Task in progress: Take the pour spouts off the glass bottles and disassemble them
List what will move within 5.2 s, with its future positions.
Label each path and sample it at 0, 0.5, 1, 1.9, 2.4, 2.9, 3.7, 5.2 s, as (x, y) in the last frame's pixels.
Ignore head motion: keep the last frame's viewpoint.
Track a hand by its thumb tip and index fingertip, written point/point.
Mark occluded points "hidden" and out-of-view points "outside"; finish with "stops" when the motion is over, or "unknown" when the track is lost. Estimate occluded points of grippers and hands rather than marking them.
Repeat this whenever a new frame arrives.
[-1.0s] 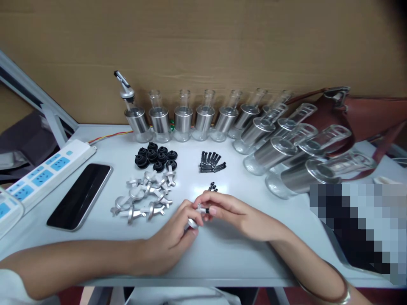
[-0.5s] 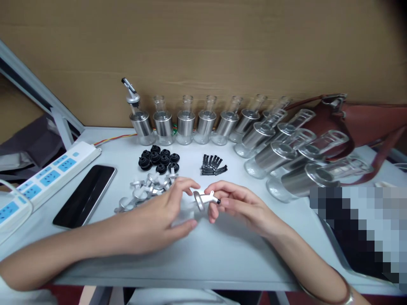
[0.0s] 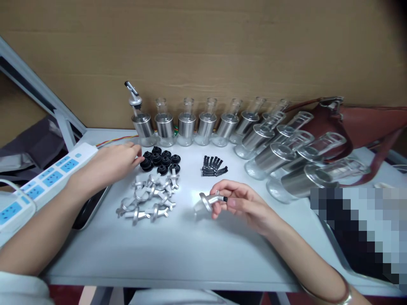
silver pour spout: (210, 201) (218, 192) (215, 202) (211, 213) (208, 220) (208, 225) (198, 221) (201, 225)
black rubber stopper: (159, 171) (176, 185) (199, 203) (202, 213) (200, 221) (196, 230) (190, 225) (197, 214)
left hand: (142, 157)/(136, 162) (143, 160)/(139, 165) (180, 201)/(182, 210) (196, 215)/(200, 212) (197, 222)/(204, 221) (197, 223)/(200, 225) (194, 225)/(187, 220) (188, 213)/(189, 209)
right hand: (226, 202)/(215, 196) (227, 200)/(224, 193) (218, 207)/(221, 201) (209, 219)/(217, 212) (209, 230)/(219, 232) unknown

